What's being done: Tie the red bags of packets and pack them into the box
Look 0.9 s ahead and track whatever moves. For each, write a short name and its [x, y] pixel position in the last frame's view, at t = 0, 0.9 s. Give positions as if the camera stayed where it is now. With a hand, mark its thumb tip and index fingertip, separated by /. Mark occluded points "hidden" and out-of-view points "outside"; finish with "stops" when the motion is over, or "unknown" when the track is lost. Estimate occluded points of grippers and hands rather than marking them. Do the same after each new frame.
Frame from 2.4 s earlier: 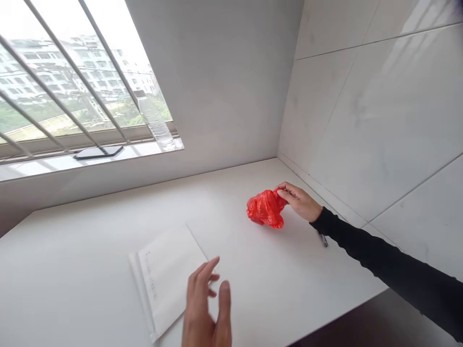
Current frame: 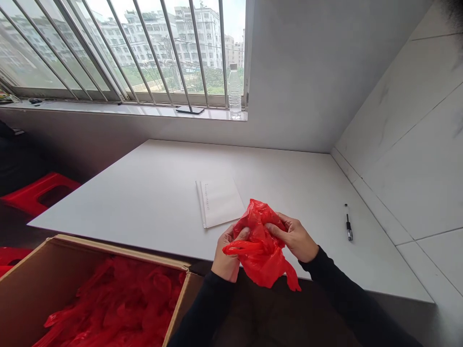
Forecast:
left hand: [251, 227]/[251, 220] [258, 246]/[250, 220]
right hand: [268, 223]/[263, 223] [279, 219]/[267, 210]

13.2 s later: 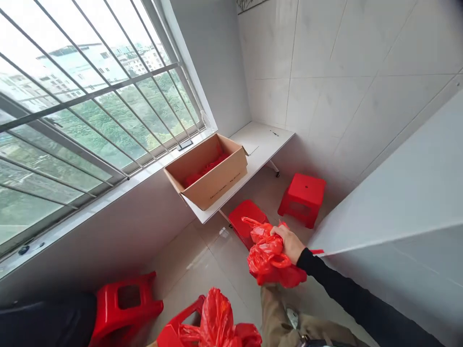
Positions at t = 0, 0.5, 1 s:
bunch of tied red plastic bags: [272, 256] [263, 174] [255, 127]
right hand: [273, 246]/[272, 240] [267, 168]/[268, 163] [256, 125]/[258, 124]

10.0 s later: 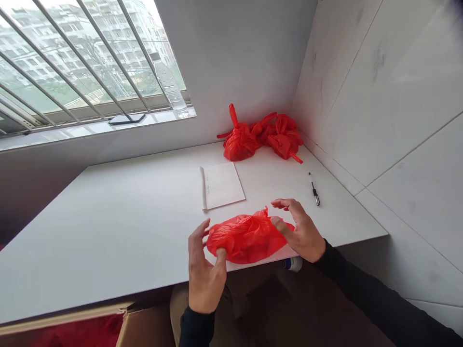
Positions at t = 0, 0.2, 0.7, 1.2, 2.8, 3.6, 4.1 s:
red plastic bag of packets: [247, 238] [247, 242] [244, 242] [236, 249] [231, 259] [227, 255] [224, 256]
left hand: [218, 243]/[210, 222] [227, 245]/[228, 231] [211, 246]/[212, 232] [201, 266]/[202, 255] unknown
right hand: [273, 218]/[272, 208] [260, 225]/[258, 220] [270, 217]/[274, 197] [259, 257]/[263, 268] [251, 242]/[242, 233] [251, 234]/[258, 238] [240, 238]/[244, 243]

